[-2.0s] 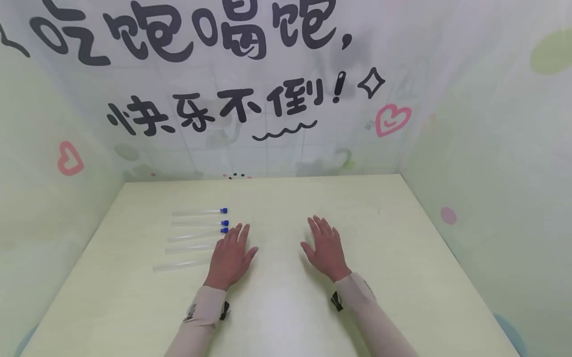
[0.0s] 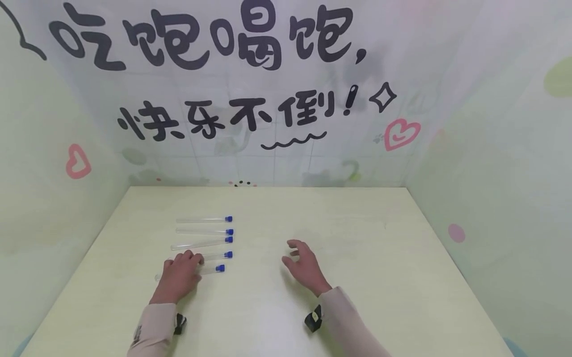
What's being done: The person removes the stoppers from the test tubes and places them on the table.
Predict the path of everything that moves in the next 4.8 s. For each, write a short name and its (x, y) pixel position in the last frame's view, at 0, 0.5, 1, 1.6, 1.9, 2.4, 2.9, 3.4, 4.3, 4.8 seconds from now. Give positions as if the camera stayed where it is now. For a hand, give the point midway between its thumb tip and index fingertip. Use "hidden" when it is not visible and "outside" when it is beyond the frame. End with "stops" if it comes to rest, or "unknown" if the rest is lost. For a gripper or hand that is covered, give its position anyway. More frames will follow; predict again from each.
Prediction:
clear test tube: (188, 273) (199, 268) (228, 253) (247, 247) (249, 247) (252, 248) (254, 246) stops
blue stopper: (221, 269) (230, 265) (260, 253) (279, 248) (281, 248) (285, 248) stops
left hand: (194, 271) (204, 267) (233, 254) (248, 245) (250, 245) (254, 246) (257, 244) stops

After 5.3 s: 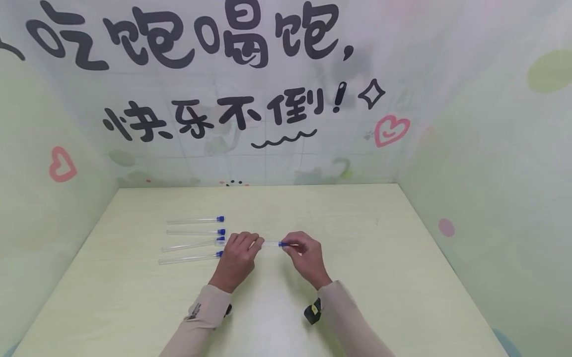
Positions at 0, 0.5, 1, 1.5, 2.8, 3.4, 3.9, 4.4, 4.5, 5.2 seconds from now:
clear test tube: (248, 243) (249, 241) (245, 244) (233, 252) (210, 270) stops
blue stopper: (282, 244) (284, 242) (292, 240) (309, 241) (354, 249) stops
left hand: (251, 241) (252, 240) (246, 242) (233, 249) (214, 268) (215, 267) (218, 266) (216, 257) (211, 252) (198, 248)
right hand: (274, 244) (275, 242) (283, 240) (302, 242) (349, 246) (354, 247) (354, 245) (349, 234) (343, 231) (312, 230)

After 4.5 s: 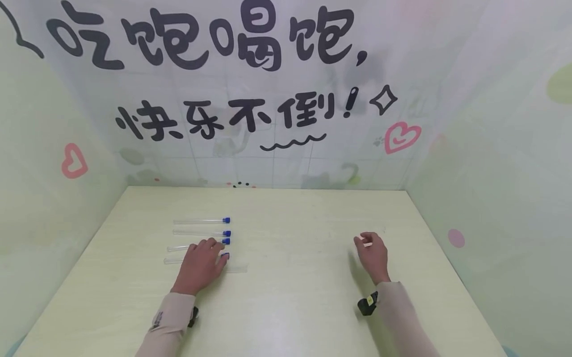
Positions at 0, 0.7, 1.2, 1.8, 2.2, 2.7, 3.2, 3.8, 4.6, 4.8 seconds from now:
clear test tube: (193, 260) (193, 260) (193, 260) (195, 259) (198, 255) (213, 248) (222, 249) (243, 251) (250, 249) (251, 249)
blue stopper: (226, 256) (226, 256) (226, 256) (224, 256) (229, 252) (244, 246) (253, 248) (274, 251) (282, 249) (283, 251)
left hand: (218, 253) (204, 249) (194, 253) (190, 258) (194, 255) (210, 249) (219, 251) (239, 251) (248, 249) (249, 249)
right hand: (351, 236) (319, 235) (306, 237) (297, 240) (288, 242) (281, 243) (273, 246) stops

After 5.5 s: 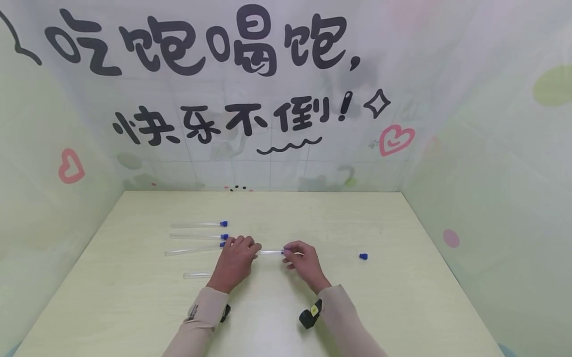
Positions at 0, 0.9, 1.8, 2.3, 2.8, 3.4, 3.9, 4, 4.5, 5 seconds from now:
clear test tube: (252, 252) (255, 253) (255, 250) (256, 250) (255, 248) (244, 245) (240, 244) (240, 245) (237, 245) (224, 256)
blue stopper: (284, 252) (288, 251) (288, 250) (291, 251) (295, 248) (307, 247) (314, 249) (314, 249) (326, 244) (346, 239)
left hand: (250, 252) (251, 252) (251, 248) (251, 246) (249, 245) (240, 243) (238, 243) (237, 243) (236, 243) (221, 251)
right hand: (276, 250) (278, 253) (280, 249) (283, 249) (286, 245) (299, 245) (306, 246) (306, 246) (318, 242) (339, 237)

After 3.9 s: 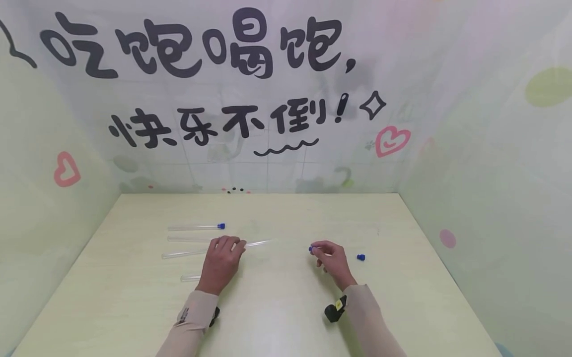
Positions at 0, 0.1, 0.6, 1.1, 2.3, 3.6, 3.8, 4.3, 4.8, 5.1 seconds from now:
clear test tube: (238, 246) (237, 246) (234, 246) (222, 258) (213, 259) stops
blue stopper: (312, 250) (312, 250) (323, 245) (343, 239) (354, 247) hidden hidden (355, 246) stops
left hand: (235, 245) (235, 244) (233, 244) (218, 253) (207, 261) (201, 249) (194, 244) (190, 243) (191, 247) (191, 248)
right hand: (304, 247) (303, 247) (315, 243) (336, 238) (348, 244) (342, 232) (335, 231) (318, 234) (305, 237) (298, 238)

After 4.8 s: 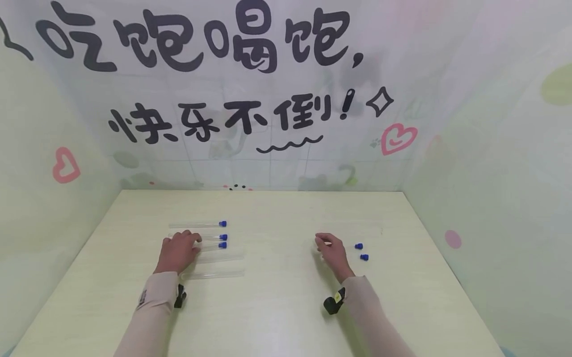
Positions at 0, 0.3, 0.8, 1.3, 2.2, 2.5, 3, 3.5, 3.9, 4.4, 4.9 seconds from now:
clear test tube: (193, 250) (193, 250) (192, 247) (208, 241) (245, 239) (252, 238) (256, 239) (256, 240) stops
blue stopper: (223, 245) (222, 245) (222, 243) (238, 239) (277, 239) (285, 239) (289, 243) stops
left hand: (192, 246) (192, 246) (192, 248) (208, 243) (241, 237) (247, 237) (254, 238) (254, 239) (254, 239) (254, 238) (255, 243)
right hand: (308, 237) (300, 238) (292, 239) (288, 238) (284, 238) (281, 236) (282, 238) (281, 241) stops

